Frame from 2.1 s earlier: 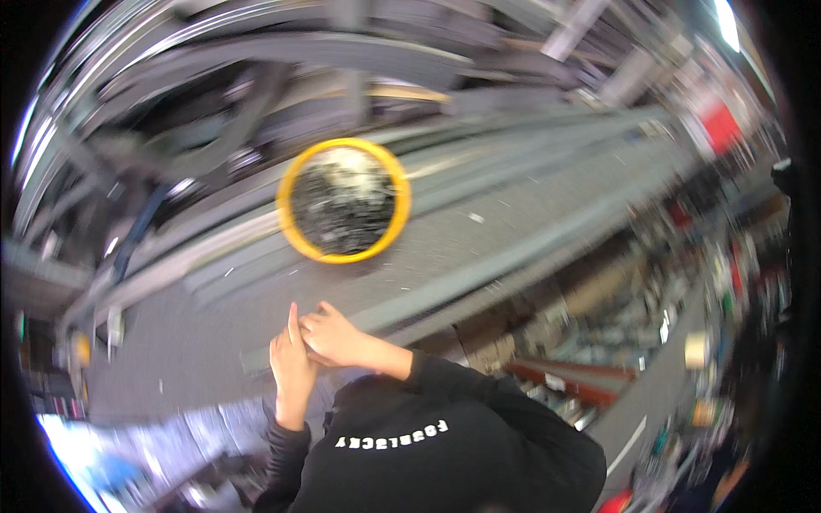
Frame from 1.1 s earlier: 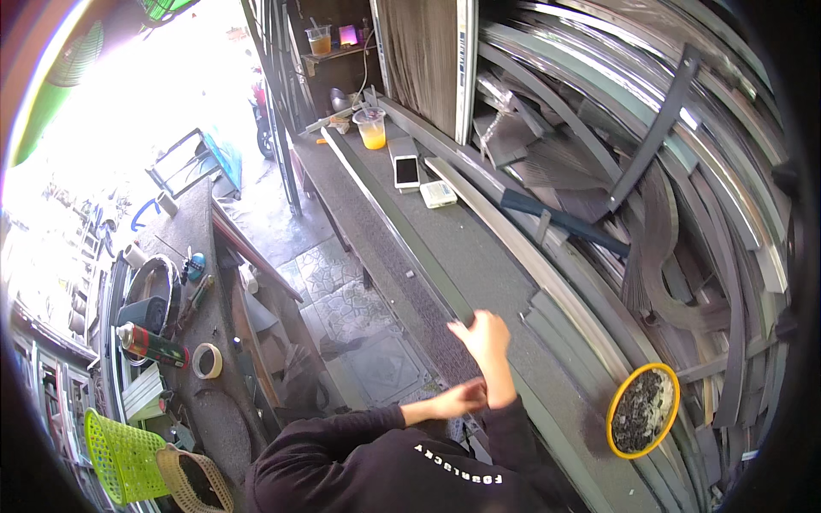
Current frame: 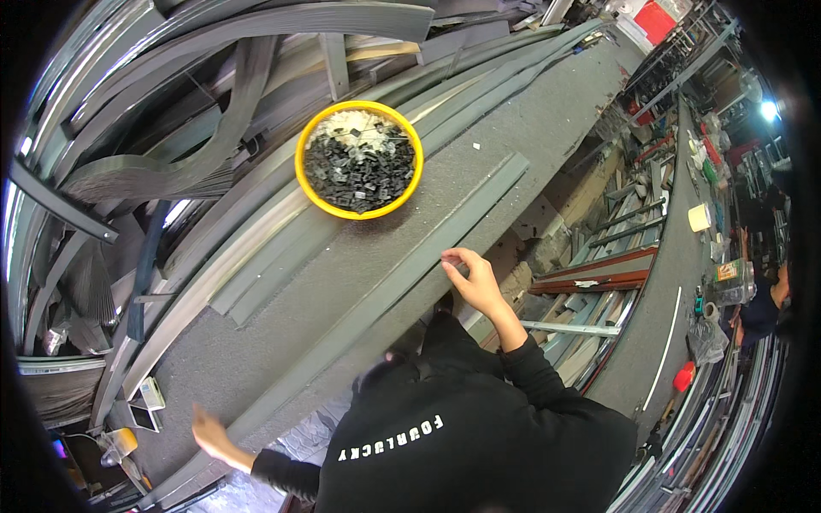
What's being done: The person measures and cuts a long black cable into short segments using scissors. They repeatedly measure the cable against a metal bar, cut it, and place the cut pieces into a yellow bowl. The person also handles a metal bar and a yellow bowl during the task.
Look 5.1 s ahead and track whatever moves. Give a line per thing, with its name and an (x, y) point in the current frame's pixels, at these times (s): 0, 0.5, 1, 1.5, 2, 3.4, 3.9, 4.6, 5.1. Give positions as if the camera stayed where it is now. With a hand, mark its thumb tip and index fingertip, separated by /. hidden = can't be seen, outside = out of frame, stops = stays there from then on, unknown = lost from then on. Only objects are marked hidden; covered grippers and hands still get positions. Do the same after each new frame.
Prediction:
long gray metal bar: (353, 326) (379, 302) (412, 267) (428, 247) (431, 246) (346, 366) stops
thin metal threading needle: hidden (376, 147) (447, 118) (533, 176) (531, 178) (493, 163) stops
thin dark cord: hidden hidden hidden hidden hidden (577, 163) (581, 166) (554, 180) (533, 176)
left hand: (198, 402)/(208, 415) (490, 217)/(476, 201) (497, 193)/(478, 190) (492, 192)/(474, 192) (495, 192)/(474, 191) (509, 184)/(501, 173) (539, 179)/(535, 173) (450, 246)/(452, 256) (495, 195)/(493, 203)
right hand: (447, 264)/(446, 253) (394, 145)/(394, 138) (478, 117)/(478, 117) (551, 191)/(551, 192) (545, 196)/(549, 196) (569, 175)/(568, 177) (571, 186)/(573, 188) (615, 135)/(612, 133) (572, 165)/(558, 154)

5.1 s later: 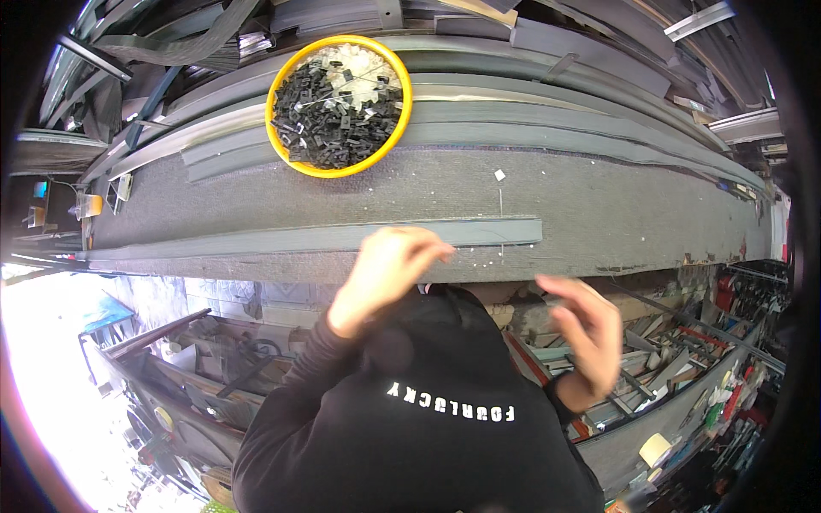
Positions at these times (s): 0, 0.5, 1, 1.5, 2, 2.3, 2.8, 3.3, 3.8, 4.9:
thin dark cord: (494, 267) (467, 224) (448, 220) (445, 217) (454, 246) (478, 277) (504, 273) (487, 286) (484, 282) (487, 276)
small black plastic clip: hidden hidden (342, 113) (430, 167) (451, 206) (497, 254) (570, 247) (534, 263) stops
left hand: (434, 246)/(433, 250) (357, 136)/(350, 131) (362, 128)/(366, 130) (424, 180)/(443, 196) (448, 228)/(449, 221) (482, 254)/(482, 247) (496, 273)/(489, 272) (494, 277)/(489, 266) (491, 276)/(488, 263) (485, 272)/(482, 268)
right hand: (549, 304)/(552, 274) (459, 220)/(455, 217) (447, 204)/(447, 209) (444, 211)/(438, 219) (455, 235)/(449, 239) (494, 267)/(485, 270) (545, 263)/(545, 261) (507, 273)/(510, 272) stops

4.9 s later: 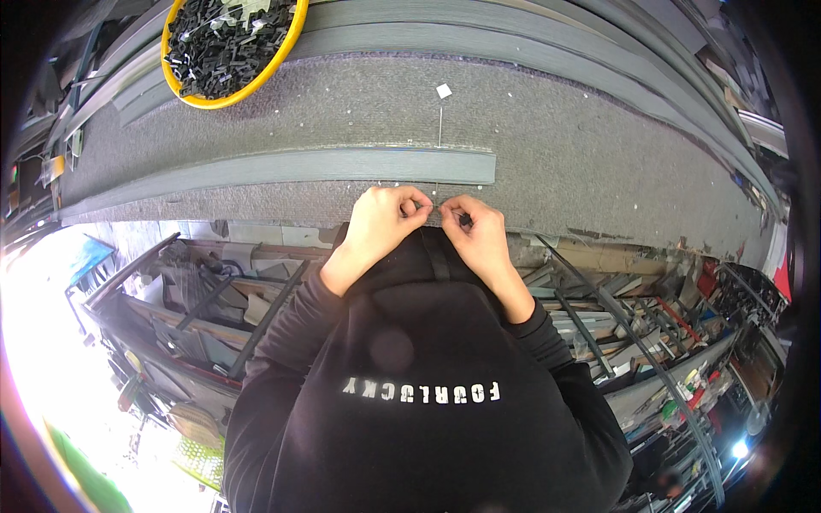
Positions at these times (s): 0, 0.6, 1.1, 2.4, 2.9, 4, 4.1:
long gray metal bar: (269, 168) (269, 168) (274, 171) (226, 180) stops
thin metal threading needle: (440, 139) (440, 139) (438, 64) (211, 15) stops
thin dark cord: (436, 209) (418, 193) (450, 131) (294, 127) (312, 103) (282, 96) (283, 97)
small black plastic clip: (464, 219) (461, 204) hidden (386, 188) hidden hidden hidden
small clear plastic clip: hidden hidden hidden hidden (205, 72) (304, 94) (304, 95)
left hand: (421, 211)/(418, 204) (391, 145)/(388, 133) (445, 142)/(425, 138) (262, 139)/(261, 122) (204, 81)/(204, 80) (268, 90)/(319, 68) (268, 90)/(320, 69)
right hand: (443, 213)/(448, 209) (443, 192)/(455, 186) (440, 76)/(439, 81) outside (323, 99)/(329, 88) (313, 118)/(318, 103) (314, 119)/(321, 104)

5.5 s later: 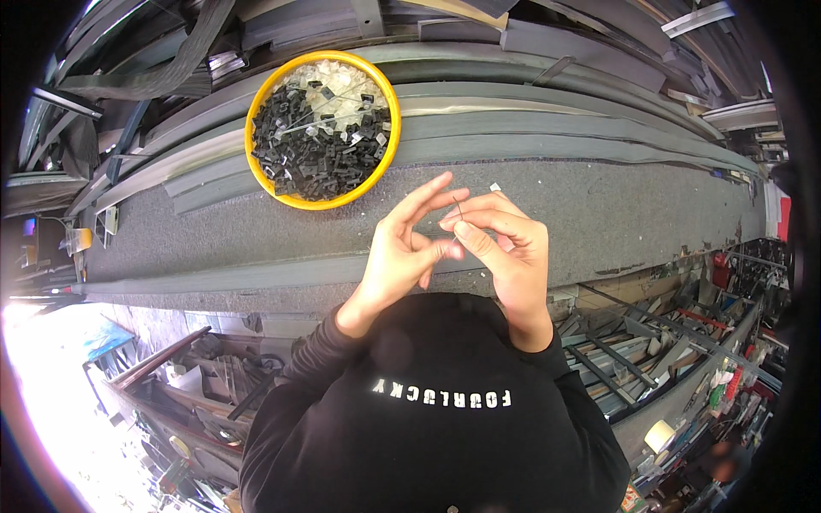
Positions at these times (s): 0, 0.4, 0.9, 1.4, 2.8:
thin dark cord: (459, 218) (451, 261) (450, 238) (456, 230) (454, 247)
small clear plastic clip: (454, 246) (458, 267) (449, 246) (453, 252) (453, 253)
left hand: (452, 241)/(447, 181) (451, 265)/(458, 252) (440, 240)/(448, 240) (441, 253)/(451, 248) (437, 245)/(452, 251)
right hand: (454, 234)/(447, 226) (461, 240)/(448, 246) (460, 241)/(460, 237) (466, 257)/(462, 246) (461, 252)/(464, 255)

